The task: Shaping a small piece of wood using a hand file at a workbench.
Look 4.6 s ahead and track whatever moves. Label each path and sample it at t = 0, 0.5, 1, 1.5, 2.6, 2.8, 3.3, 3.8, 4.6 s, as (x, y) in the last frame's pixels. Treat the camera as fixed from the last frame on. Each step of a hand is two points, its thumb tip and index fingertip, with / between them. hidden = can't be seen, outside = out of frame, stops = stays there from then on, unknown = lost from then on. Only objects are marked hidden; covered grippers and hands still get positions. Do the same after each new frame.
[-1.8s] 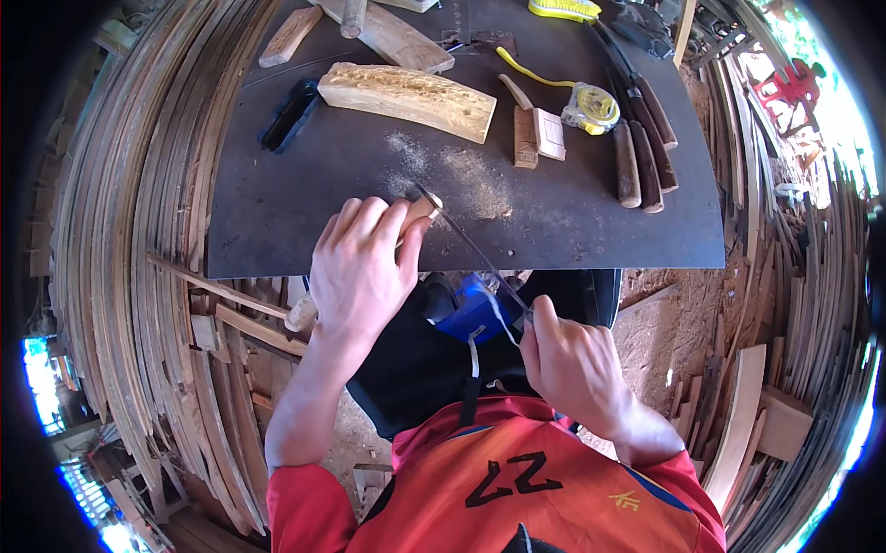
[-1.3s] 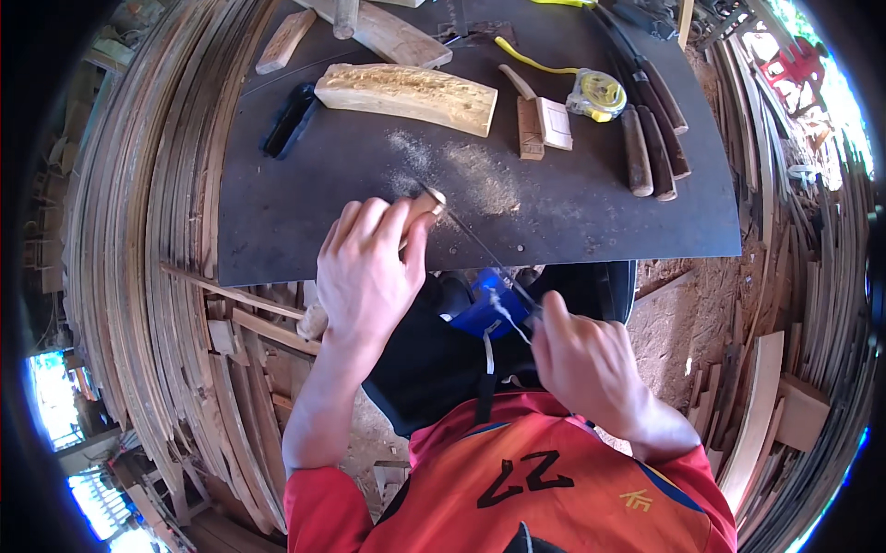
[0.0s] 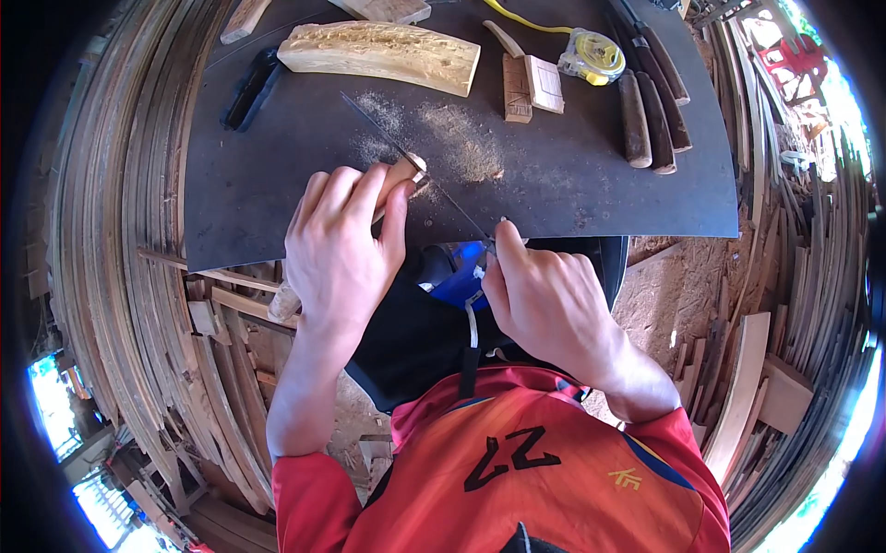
hacksaw blade with cloth-wrapped grip: (436, 185) (452, 201) hidden hidden (448, 186) (463, 211) (448, 191) (539, 200) (401, 137)
left hand: (396, 187)/(384, 169) (406, 186)/(384, 172) (392, 181)/(384, 174) (391, 180)/(383, 169) (397, 173)/(384, 164) (394, 173)/(380, 163) (398, 171)/(381, 165) (397, 169)/(381, 156) (404, 175)/(389, 163)
right hand: (490, 263)/(508, 253) (488, 256)/(509, 250) (476, 260)/(501, 243) (499, 266)/(520, 248) (490, 260)/(516, 258) (503, 277)/(529, 274) (498, 268)/(522, 266) (582, 292)/(600, 291) (452, 209)/(479, 206)

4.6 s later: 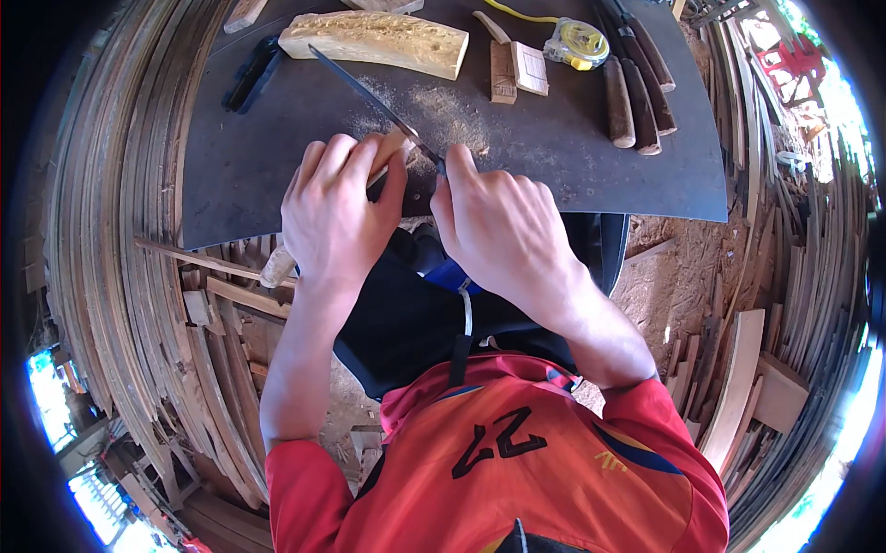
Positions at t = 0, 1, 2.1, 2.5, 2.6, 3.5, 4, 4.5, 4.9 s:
round wooden stick: (386, 151) (379, 151) (404, 151) (398, 143) (395, 143) (404, 156) (401, 152) (400, 147) (393, 142)
hacksaw blade with cloth-wrapped grip: (392, 118) (416, 146) (453, 165) (473, 183) (499, 211) (389, 102) (387, 104) (406, 116) (551, 186)
left hand: (395, 154)/(380, 143) (394, 151)/(377, 144) (410, 157)/(396, 143) (406, 149)/(390, 143) (404, 147)/(390, 141) (408, 163)/(399, 144) (405, 159)/(398, 144) (407, 151)/(393, 144) (401, 146)/(385, 133)
right hand: (440, 185)/(466, 183) (458, 213)/(485, 214) (497, 244)/(519, 244) (524, 273)/(544, 272) (554, 294)/(570, 297) (442, 169)/(469, 164) (435, 166)/(460, 167) (462, 202)/(490, 201) (590, 290)/(604, 293)

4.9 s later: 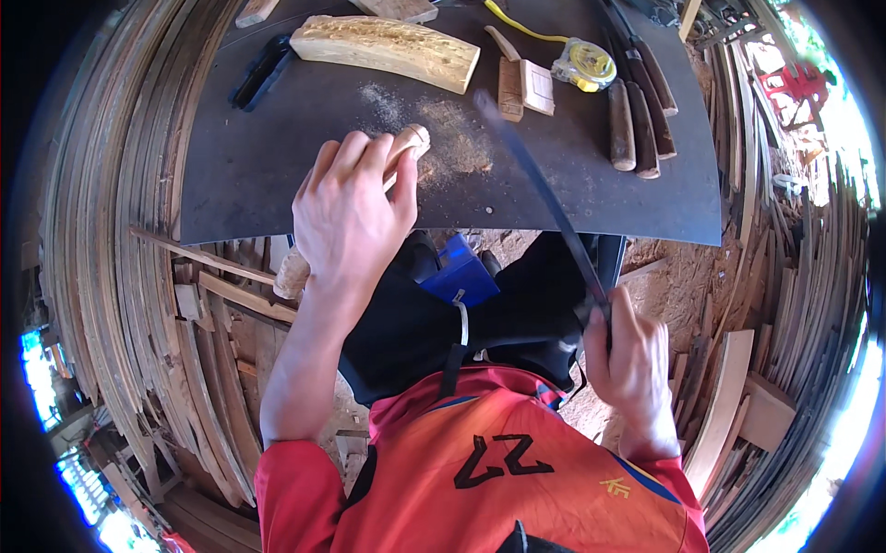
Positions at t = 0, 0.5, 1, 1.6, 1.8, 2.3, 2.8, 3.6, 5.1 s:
hacksaw blade with cloth-wrapped grip: (551, 205) (401, 118) (402, 123) (484, 217) (529, 251) (447, 152) (453, 169) (462, 198) (450, 168)
right hand: (584, 308)/(597, 312) (452, 186)/(477, 179) (448, 195)/(476, 196) (521, 286)/(543, 288) (572, 323)/(588, 327) (494, 233)/(517, 239) (505, 247)/(529, 251) (502, 274)/(526, 269) (482, 232)/(508, 234)

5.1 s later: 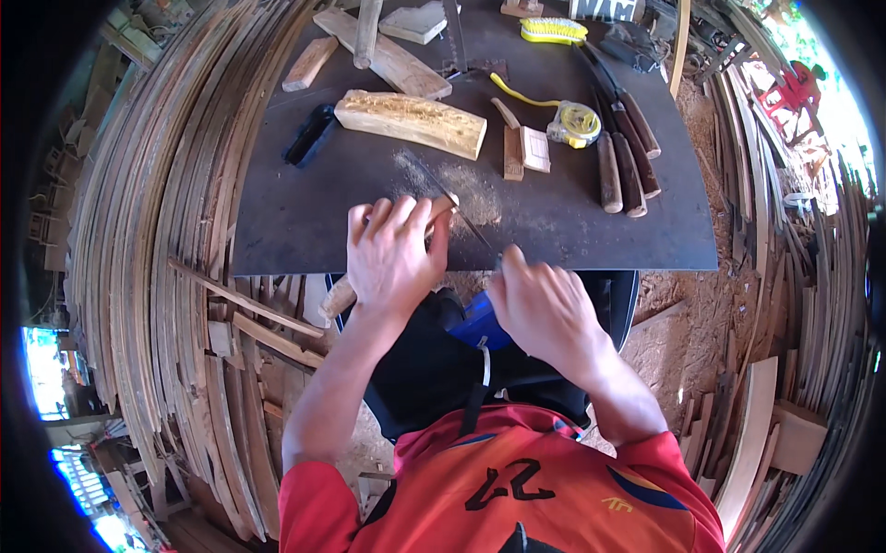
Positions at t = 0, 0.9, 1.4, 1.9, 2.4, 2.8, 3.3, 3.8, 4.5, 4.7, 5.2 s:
hacksaw blade with cloth-wrapped grip: (468, 224) (524, 210) (472, 212) (462, 209) (450, 203) (486, 245) (484, 251) (494, 261) (470, 231) (469, 240) (492, 260)
left hand: (439, 214)/(429, 208) (439, 215)/(429, 206) (444, 221)/(431, 210) (447, 217)/(433, 211) (442, 219)/(429, 210) (439, 220)/(428, 208) (442, 223)/(430, 209) (442, 227)/(433, 210) (443, 227)/(434, 211) (442, 225)/(432, 211) (446, 231)/(435, 216)
right hand: (496, 276)/(518, 278) (569, 303)/(577, 280) (520, 281)/(531, 257) (510, 284)/(524, 257) (500, 275)/(507, 265) (533, 321)/(543, 301) (522, 331)/(536, 310) (522, 333)/(539, 317) (497, 308)/(519, 295) (501, 317)/(523, 306) (526, 338)/(545, 324)

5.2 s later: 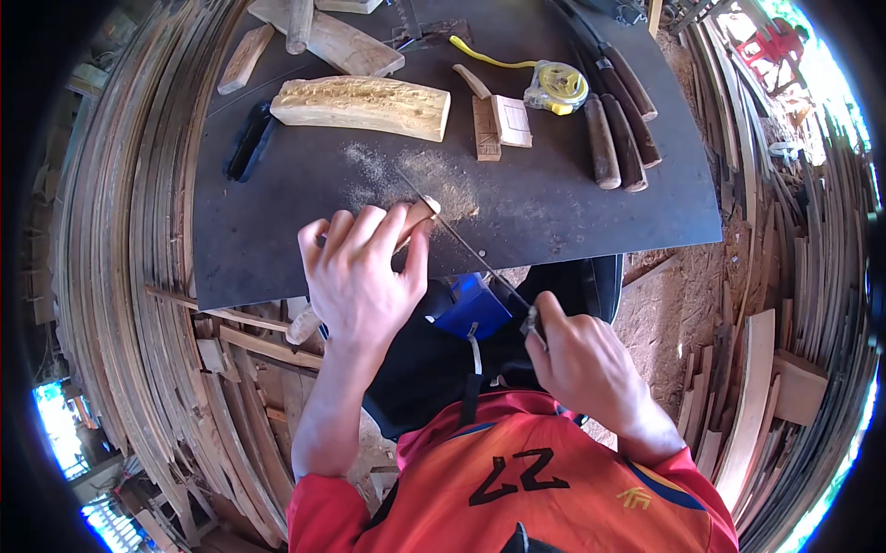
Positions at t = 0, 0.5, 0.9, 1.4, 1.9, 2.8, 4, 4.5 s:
round wooden stick: (413, 218) (407, 209) (412, 214) (406, 211) (413, 218) (405, 211) (389, 234) (319, 315)
hacksaw blade with cloth-wrapped grip: (473, 253) (479, 256) (439, 213) (469, 241) (435, 215) (554, 258) (496, 153) (408, 186)
left hand: (417, 228)/(402, 212) (413, 217)/(399, 209) (413, 220)/(399, 206) (408, 219)/(393, 202) (415, 227)/(403, 211) (412, 213)/(397, 203) (421, 200)/(389, 167) (432, 216)/(442, 211)
right hand: (521, 337)/(541, 319) (520, 348)/(537, 317) (479, 298)/(497, 261) (512, 318)/(531, 292) (472, 292)/(495, 263) (583, 344)/(593, 337) (542, 261)/(539, 266) (514, 258)/(492, 270)

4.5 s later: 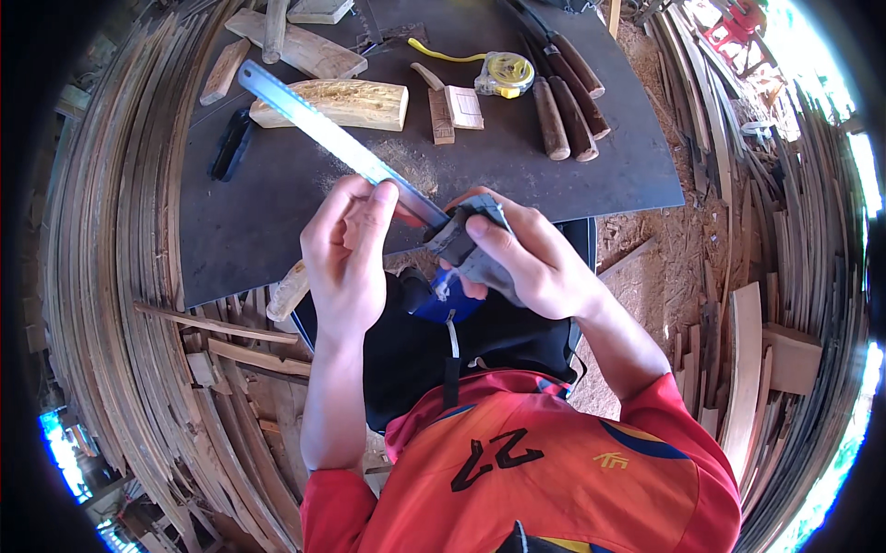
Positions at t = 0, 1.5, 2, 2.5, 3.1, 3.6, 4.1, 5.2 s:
round wooden stick: (293, 288) (293, 288) (293, 288) (353, 225) (369, 203) (344, 185) (357, 189) (364, 189)
hacksaw blade with cloth-wrapped grip: (367, 165) (387, 139) (364, 137) (431, 189) (425, 207) (402, 192) (387, 185) (438, 228)
left hand: (388, 188)/(398, 185) (407, 190)/(407, 188) (400, 196)/(400, 192) (383, 213)/(366, 193) (388, 208)/(367, 196) (361, 188)/(344, 185) (367, 196)/(354, 185) (373, 197)/(359, 186)
right hand: (466, 221)/(450, 237) (480, 263)/(461, 216) (443, 250)/(440, 219) (496, 257)/(509, 247) (485, 277)/(499, 273) (461, 251)/(480, 251) (442, 244)/(456, 236) (490, 293)/(507, 287)

